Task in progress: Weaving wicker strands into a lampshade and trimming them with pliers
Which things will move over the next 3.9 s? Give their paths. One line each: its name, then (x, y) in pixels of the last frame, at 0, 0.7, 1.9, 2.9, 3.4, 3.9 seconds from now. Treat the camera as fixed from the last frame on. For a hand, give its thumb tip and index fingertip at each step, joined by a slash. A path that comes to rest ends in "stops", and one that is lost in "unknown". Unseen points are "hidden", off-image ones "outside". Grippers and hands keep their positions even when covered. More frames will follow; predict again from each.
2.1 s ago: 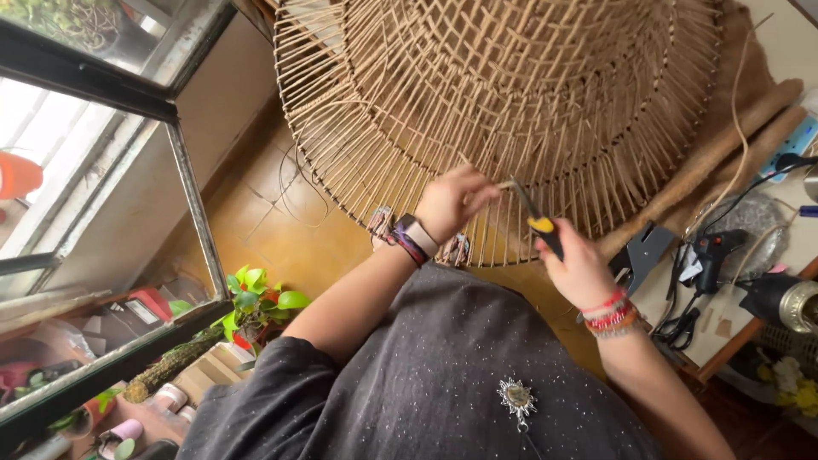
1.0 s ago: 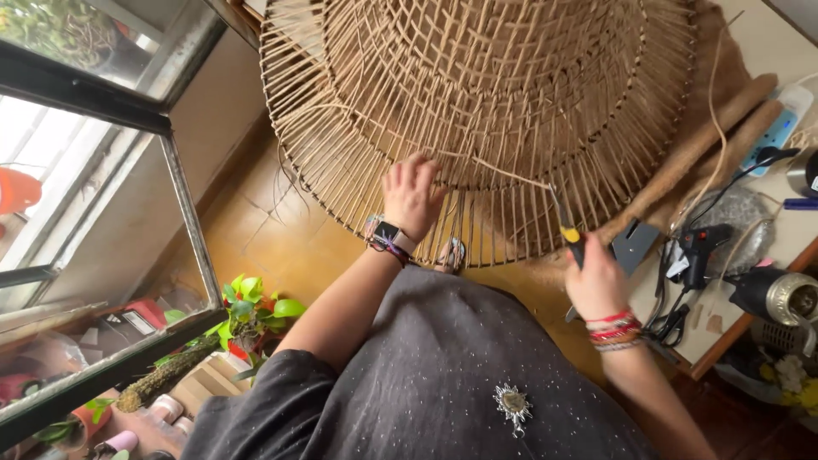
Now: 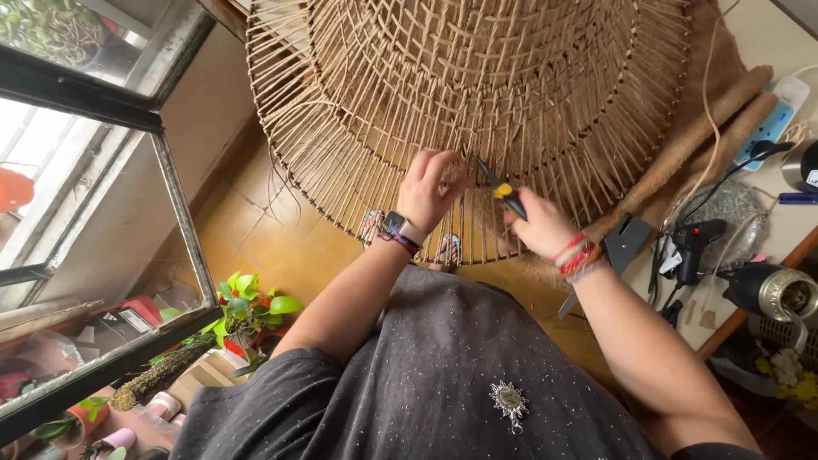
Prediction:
yellow and black pliers: (504, 192) (476, 228) (320, 93) (322, 104) stops
woven wicker lampshade: (470, 87) (470, 87) outside (434, 68) (436, 66) (438, 61)
long wicker strand: (447, 156) (468, 157) (468, 157) (464, 175) (477, 182) (459, 163)
left hand: (468, 175)/(457, 156) (474, 189)/(480, 194) (302, 90)/(333, 75) (329, 111)/(326, 97) (331, 114)/(320, 99) (332, 114)/(319, 99)
right hand: (517, 224)/(508, 205) (474, 250)/(482, 222) outside (469, 215)/(476, 215) (485, 224)/(486, 223) (450, 195)/(458, 192)

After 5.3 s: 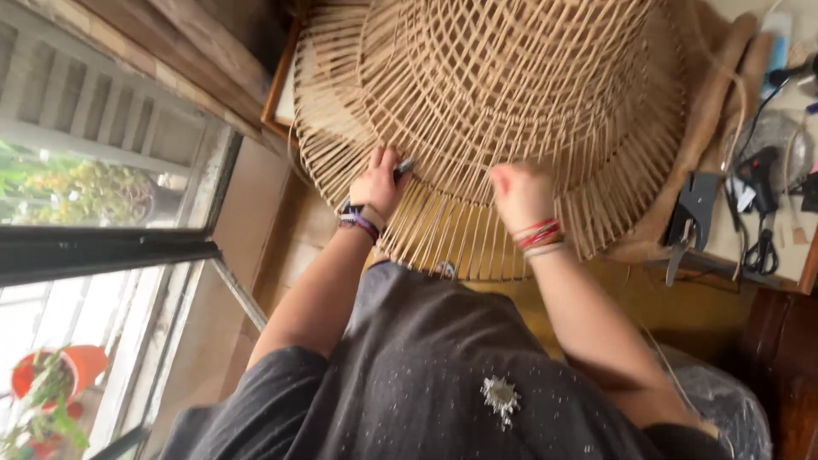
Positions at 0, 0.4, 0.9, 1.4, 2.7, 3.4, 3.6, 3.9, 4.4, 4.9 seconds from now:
long wicker strand: (467, 166) (466, 169) (478, 166) (507, 175) (520, 177) (467, 166) (509, 178) (468, 165) (481, 168) (507, 176)
right hand: (492, 174)/(491, 172) (485, 179)/(484, 182) (493, 176)/(498, 176) (548, 190)/(550, 185) (563, 186)/(564, 181) (484, 180)/(487, 176) (549, 197)/(556, 192) (485, 168)/(489, 168) (501, 176)/(502, 175) (541, 190)/(545, 186)

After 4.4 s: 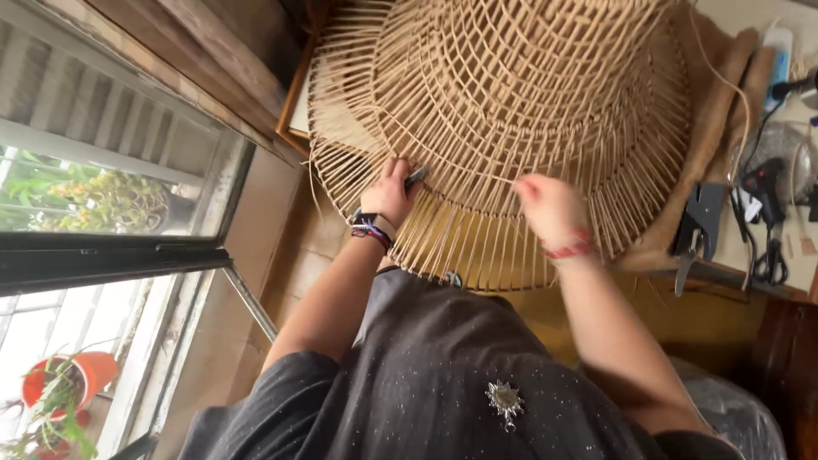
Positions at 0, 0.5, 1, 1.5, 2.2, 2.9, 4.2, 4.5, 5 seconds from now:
long wicker strand: (492, 178) (518, 185) (532, 191) (534, 200) (482, 174) (514, 185) (536, 194) (511, 186) (528, 193)
right hand: (512, 185)/(513, 184) (552, 199)/(555, 196) (566, 209)/(572, 204) (576, 226)/(577, 224) (502, 180)/(505, 181) (541, 204)/(547, 205) (564, 216)/(566, 215) (547, 208)/(552, 205) (570, 221)/(574, 218)

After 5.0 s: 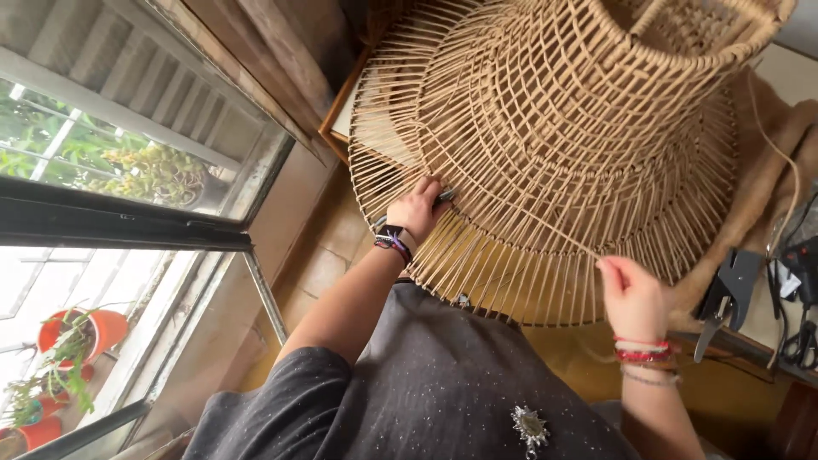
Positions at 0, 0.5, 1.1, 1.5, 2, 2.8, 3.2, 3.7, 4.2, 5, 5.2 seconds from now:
yellow and black pliers: (444, 197) (441, 196) (442, 198) (441, 198) (409, 182) (420, 151) (421, 149) (422, 152) (436, 190) (437, 150) (436, 152)
woven wicker lampshade: (550, 134) (548, 138) (549, 142) (547, 141) (531, 154) stops
long wicker strand: (556, 230) (554, 224) (510, 206) (524, 215) (513, 207) (516, 207) (528, 215) (531, 217) (530, 213) (523, 206) (523, 206)
left hand: (448, 209)/(438, 197) (450, 209)/(439, 194) (451, 210)/(440, 197) (451, 209)/(440, 199) (422, 172)/(425, 166) (429, 127)/(450, 106) (430, 125)/(454, 103) (430, 129)/(455, 101) (441, 165)/(463, 139) (441, 150)/(458, 124) (438, 149)/(463, 120)
right hand: (595, 265)/(600, 262) (591, 254)/(589, 254) (527, 230)/(529, 229) (544, 245)/(548, 248) (534, 226)/(542, 226) (540, 221)/(544, 248) (552, 233)/(553, 254) (559, 237)/(561, 253) (555, 229)/(561, 252) (549, 215)/(556, 243) (548, 216)/(555, 244)

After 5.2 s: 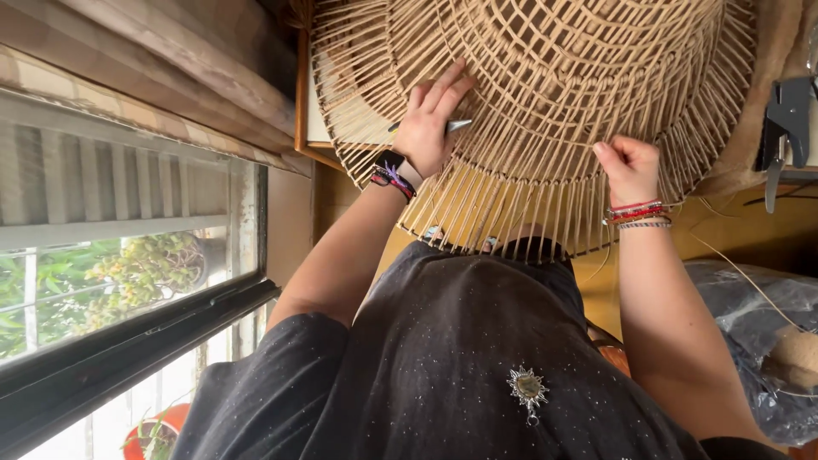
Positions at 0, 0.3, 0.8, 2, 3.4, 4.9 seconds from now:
yellow and black pliers: (452, 125) (445, 112) (440, 104) (521, 216) (433, 167) (631, 278)
woven wicker lampshade: (537, 87) (537, 87) (537, 87) (537, 87) (559, 30) (608, 110)
long wicker strand: (560, 141) (560, 142) (562, 142) (584, 146) (513, 158) (535, 242)
left hand: (450, 120)/(472, 77) (436, 100)/(444, 55) (440, 95)/(453, 53) (509, 227)/(521, 175) (417, 176)/(446, 140) (645, 285)/(636, 263)
right hand: (595, 142)/(614, 169) (595, 145)/(613, 170) (594, 144)/(613, 168) (645, 158)/(645, 152) outside (647, 280)/(643, 276)

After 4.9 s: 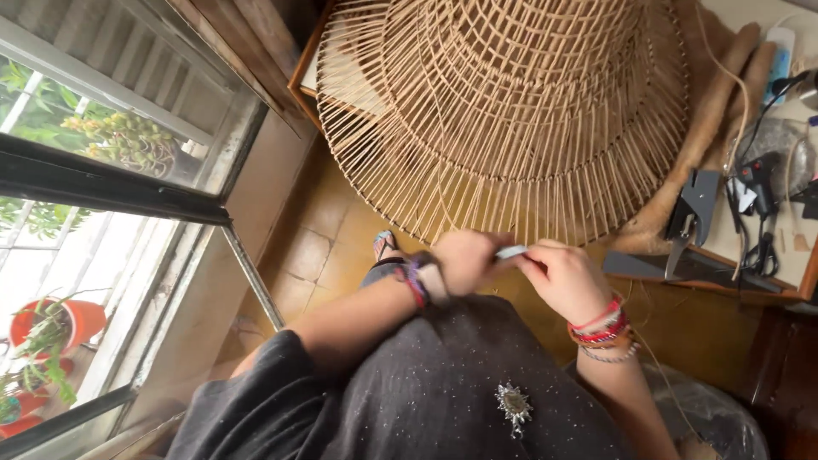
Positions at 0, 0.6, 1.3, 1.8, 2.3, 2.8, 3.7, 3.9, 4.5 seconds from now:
yellow and black pliers: (506, 253) (398, 187) (487, 236) (488, 244) (482, 238) (444, 203) (455, 197) (391, 175) (476, 242)
long wicker strand: (445, 211) (513, 199) (509, 232) (514, 238) (519, 228) (525, 206) (521, 200) (519, 157) (504, 227)
left hand: (513, 260)/(515, 244) (395, 190)/(397, 192) (499, 242)/(494, 227) (507, 248)/(503, 237) (479, 246)/(508, 232) (443, 215)/(441, 204) (457, 205)/(452, 198) (370, 183)/(393, 155) (486, 250)/(501, 231)
right hand: (521, 262)/(521, 262) (610, 228)/(608, 229) (522, 237)/(520, 232) (526, 238)/(526, 236) (543, 236)/(538, 234) (575, 222)/(574, 220) (565, 221)/(563, 216) (613, 221)/(605, 223) (513, 234)/(512, 231)

